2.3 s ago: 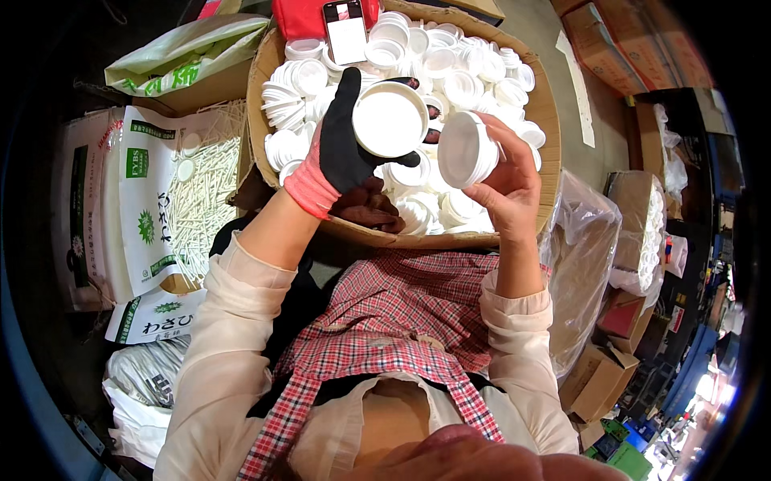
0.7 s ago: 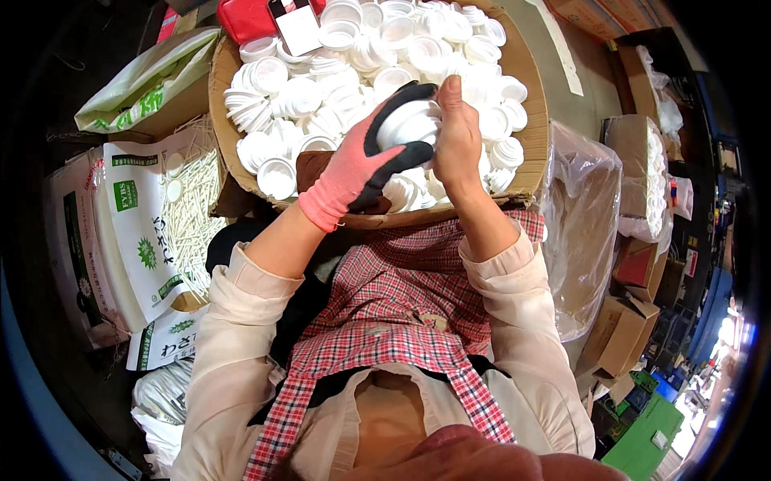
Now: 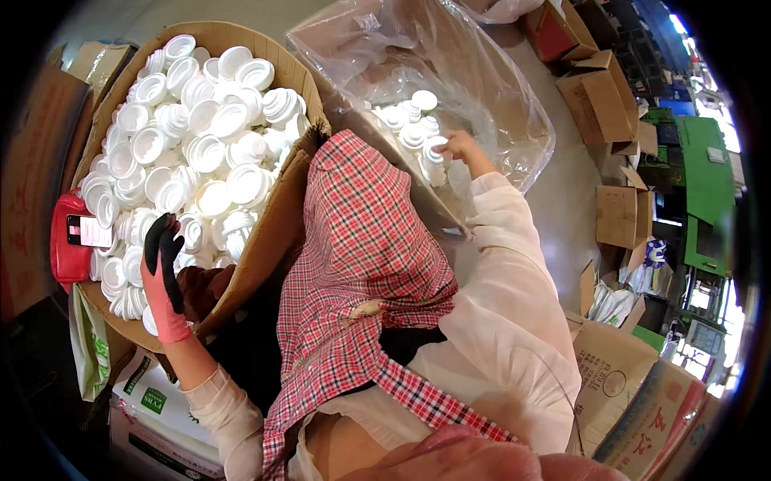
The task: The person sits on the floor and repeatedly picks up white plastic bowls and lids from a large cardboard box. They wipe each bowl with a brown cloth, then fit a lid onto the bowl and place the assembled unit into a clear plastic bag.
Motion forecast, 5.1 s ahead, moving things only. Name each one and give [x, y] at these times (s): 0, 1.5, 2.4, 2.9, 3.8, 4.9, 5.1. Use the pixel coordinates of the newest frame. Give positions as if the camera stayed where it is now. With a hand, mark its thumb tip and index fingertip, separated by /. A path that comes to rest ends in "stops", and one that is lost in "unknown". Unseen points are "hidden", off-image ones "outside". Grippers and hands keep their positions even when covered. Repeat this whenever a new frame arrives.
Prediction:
cream shallow round lid: hidden [135, 266] [137, 271] [124, 263] [131, 279] [141, 259] [149, 242]
white ribbed plastic bowl: hidden hidden [173, 255] [166, 292] [133, 273] [145, 249] [154, 243]
left hand: [161, 238]/[168, 216] [106, 280]/[114, 236] [139, 271]/[109, 256] [104, 287]/[98, 242] [132, 278]/[106, 252] [154, 266]/[129, 233] [134, 274]/[125, 231]
right hand: [434, 153]/[443, 143] [203, 203]/[212, 187] [195, 243]/[168, 266] [194, 290]/[149, 287] [155, 283]/[113, 259] [108, 219]/[131, 230] [161, 243]/[140, 209]

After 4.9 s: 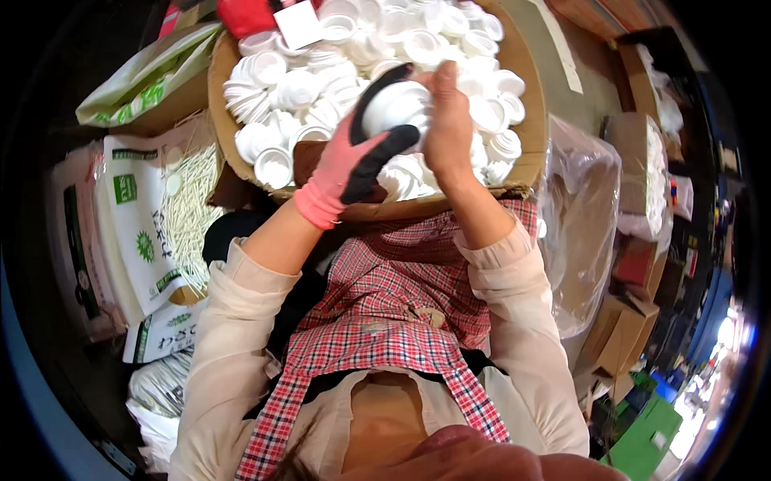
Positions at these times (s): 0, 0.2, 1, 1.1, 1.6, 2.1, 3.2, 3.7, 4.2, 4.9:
cream shallow round lid: [388, 112] [417, 117] [506, 265] [503, 264] hidden hidden hidden hidden hidden hidden
white ribbed plastic bowl: [405, 114] [419, 123] [508, 265] [506, 263] hidden hidden hidden hidden hidden hidden
cream shallow round lid: [173, 160] [173, 160] [173, 160] [173, 160] [173, 160] [173, 160] [173, 160] [167, 168] [212, 106] [257, 113]
cream shallow round lid: hidden hidden hidden hidden hidden hidden hidden [169, 184] [188, 126] [381, 86]
brown cloth: [328, 168] [328, 168] [328, 168] [328, 168] [328, 168] [328, 168] [328, 168] [328, 168] [306, 155] [409, 133]
left hand: [411, 137]/[401, 85] [375, 112]/[388, 76] [334, 88]/[340, 83] [328, 92]/[334, 85] [335, 175]/[355, 154] [289, 151]/[278, 116] [180, 179]/[181, 179] [174, 188]/[170, 187] [211, 150]/[204, 127] [376, 127]/[384, 86]
right hand: [437, 64]/[395, 83] [436, 136]/[434, 91] [512, 260]/[519, 268] [510, 262]/[519, 267] [523, 259]/[525, 257] [522, 180]/[520, 170] [325, 59]/[316, 38] [309, 49]/[312, 19] [324, 169]/[296, 147] [414, 102]/[419, 95]

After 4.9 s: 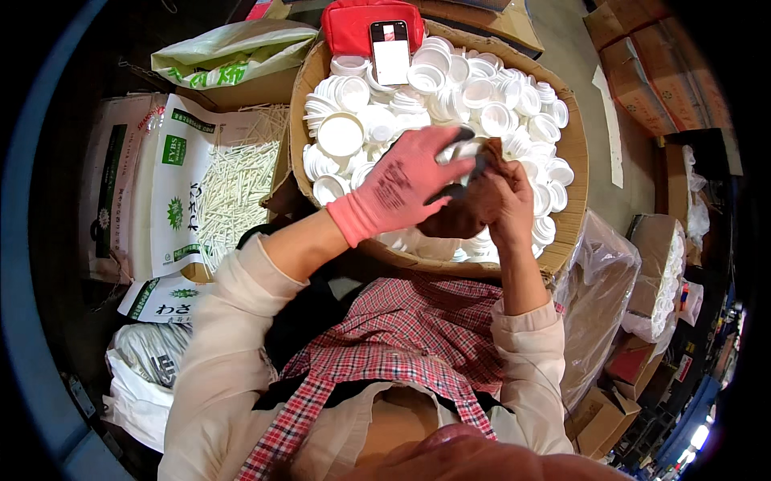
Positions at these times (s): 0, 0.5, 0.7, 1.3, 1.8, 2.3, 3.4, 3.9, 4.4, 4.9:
cream shallow round lid: [341, 135] [341, 135] [341, 135] [341, 135] [341, 135] [341, 135] [422, 178] [395, 155] [437, 186] [431, 167]
cream shallow round lid: [463, 156] [437, 136] [437, 147] [449, 178] [441, 180] [432, 181] hidden hidden hidden hidden
brown cloth: [469, 202] [450, 190] [444, 168] [452, 182] [464, 222] [464, 231] [427, 190] [418, 227] stops
left hand: [448, 191]/[466, 157] [443, 135]/[446, 123] [424, 122]/[452, 134] [437, 141]/[464, 171] [464, 188]/[467, 157] [415, 159]/[409, 121] [422, 154]/[451, 168] [411, 149]/[411, 131] [443, 148]/[467, 167] [422, 133]/[467, 150]
right hand: [482, 176]/[488, 171] [453, 182]/[457, 162] [440, 196]/[438, 173] [445, 188]/[440, 166] [468, 186]/[473, 166] [460, 219]/[456, 209] [428, 208]/[419, 188] [476, 190]/[484, 167] [514, 211]/[513, 196] [513, 194]/[511, 157]

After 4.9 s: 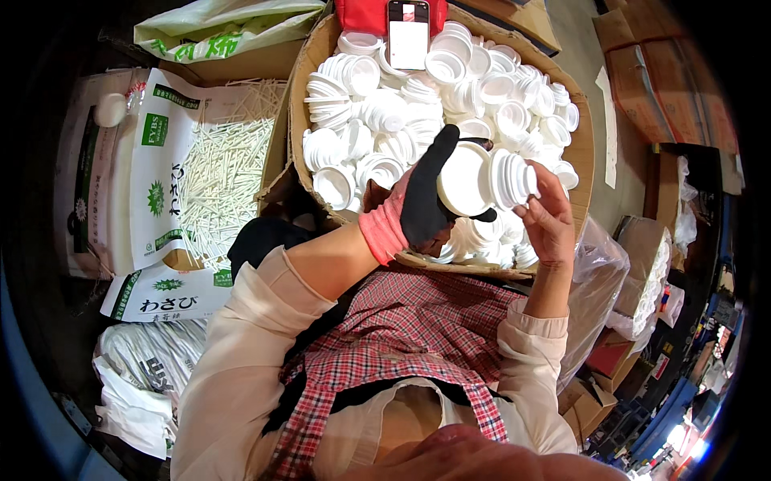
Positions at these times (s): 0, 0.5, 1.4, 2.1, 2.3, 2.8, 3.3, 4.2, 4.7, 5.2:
cream shallow round lid: [465, 179] [460, 156] [499, 165] [476, 169] [480, 183] [486, 189] [497, 192] [538, 335] [494, 329] hidden
white ribbed plastic bowl: [512, 180] [545, 184] [474, 223] [550, 200] [513, 205] [489, 187] [495, 187] [536, 333] [495, 328] hidden
left hand: [448, 132]/[491, 155] [408, 93]/[487, 119] [471, 149]/[482, 103] [438, 102]/[502, 125] [479, 189]/[493, 138] [481, 186]/[508, 142] [501, 205]/[508, 142] [469, 164]/[476, 155] [428, 163]/[437, 141] [379, 192]/[395, 177]
right hand: [531, 205]/[530, 164] [562, 218]/[559, 157] [477, 247]/[475, 206] [558, 230]/[585, 190] [492, 230]/[543, 184] [473, 214]/[515, 173] [515, 200]/[529, 154] [537, 333]/[538, 335] [498, 327]/[501, 334] [501, 220]/[505, 202]

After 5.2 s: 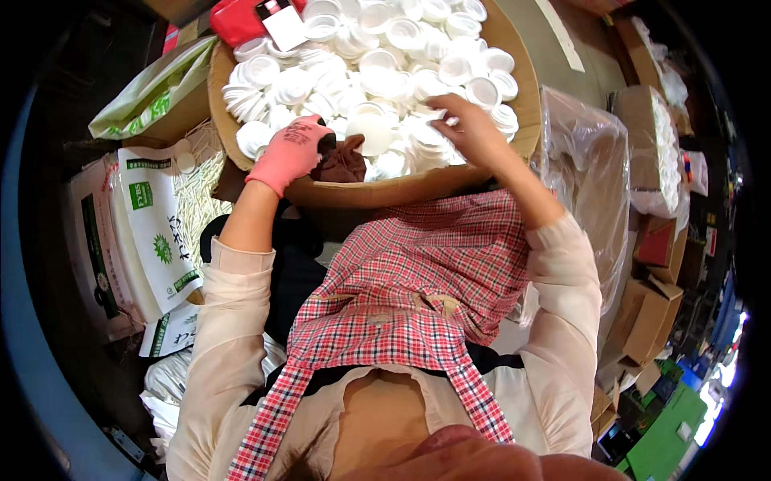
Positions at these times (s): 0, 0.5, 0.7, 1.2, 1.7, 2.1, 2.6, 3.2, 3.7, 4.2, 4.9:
cream shallow round lid: [370, 129] [337, 79] [315, 81] [323, 78] [344, 88] [338, 81] [334, 85] [339, 83] [381, 92] [543, 252] [526, 257]
white ribbed plastic bowl: hidden hidden hidden [377, 79] [353, 83] [369, 77] [346, 84] [356, 82] [385, 100] [546, 251] [528, 256]
left hand: [322, 152]/[331, 134] [267, 71]/[324, 66] [255, 67]/[315, 43] [353, 97]/[337, 58] [366, 109]/[349, 52] [352, 87]/[353, 51] [369, 103]/[348, 50] [363, 93]/[359, 49] [362, 97]/[372, 65] [363, 87]/[377, 68] [350, 74]/[363, 63]
right hand: [442, 123]/[438, 106] [373, 82]/[375, 68] [393, 96]/[405, 94] [389, 80]/[400, 76] [367, 121]/[360, 64] [374, 113]/[382, 49] [367, 119]/[351, 62] [395, 63]/[378, 40] [393, 112]/[393, 69] [547, 243]/[550, 244] [551, 248]/[548, 255]

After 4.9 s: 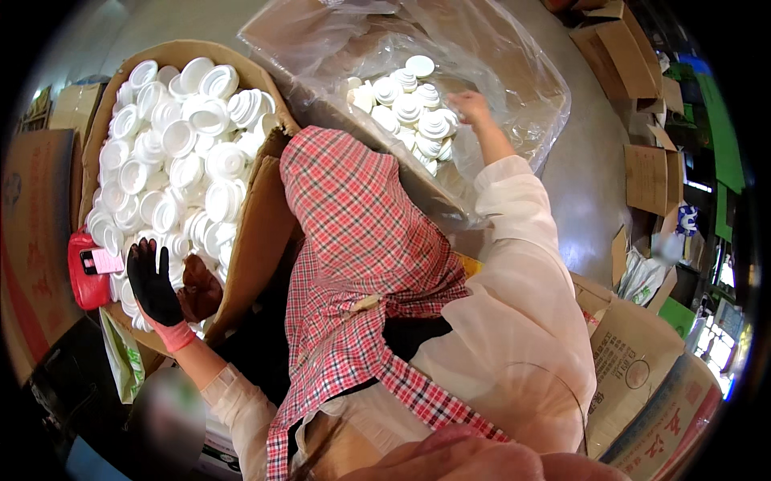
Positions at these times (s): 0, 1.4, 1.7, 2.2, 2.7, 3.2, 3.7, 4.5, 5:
brown cloth: [200, 289] [200, 289] [200, 289] [200, 289] [202, 288] [205, 288] [206, 291] [204, 296] [158, 279]
cream shallow round lid: [183, 351] [183, 351] [183, 351] [183, 351] hidden hidden hidden [185, 368] [152, 315]
cream shallow round lid: [172, 346] [172, 346] [172, 346] [172, 346] hidden hidden hidden [169, 363] hidden
left hand: [139, 271]/[137, 245] [216, 267]/[208, 252] [211, 268]/[204, 252] [213, 268]/[205, 252] [186, 376]/[165, 361] [181, 328]/[174, 342] [185, 334]/[183, 339] [180, 380]/[176, 377] [128, 323]/[125, 302]
right hand: [444, 95]/[451, 101] [127, 249]/[112, 245] [121, 249]/[105, 243] [125, 253]/[109, 252] [198, 282]/[182, 280] [225, 295]/[205, 284] [224, 299]/[207, 285] [227, 305]/[198, 294] [150, 273]/[145, 266]

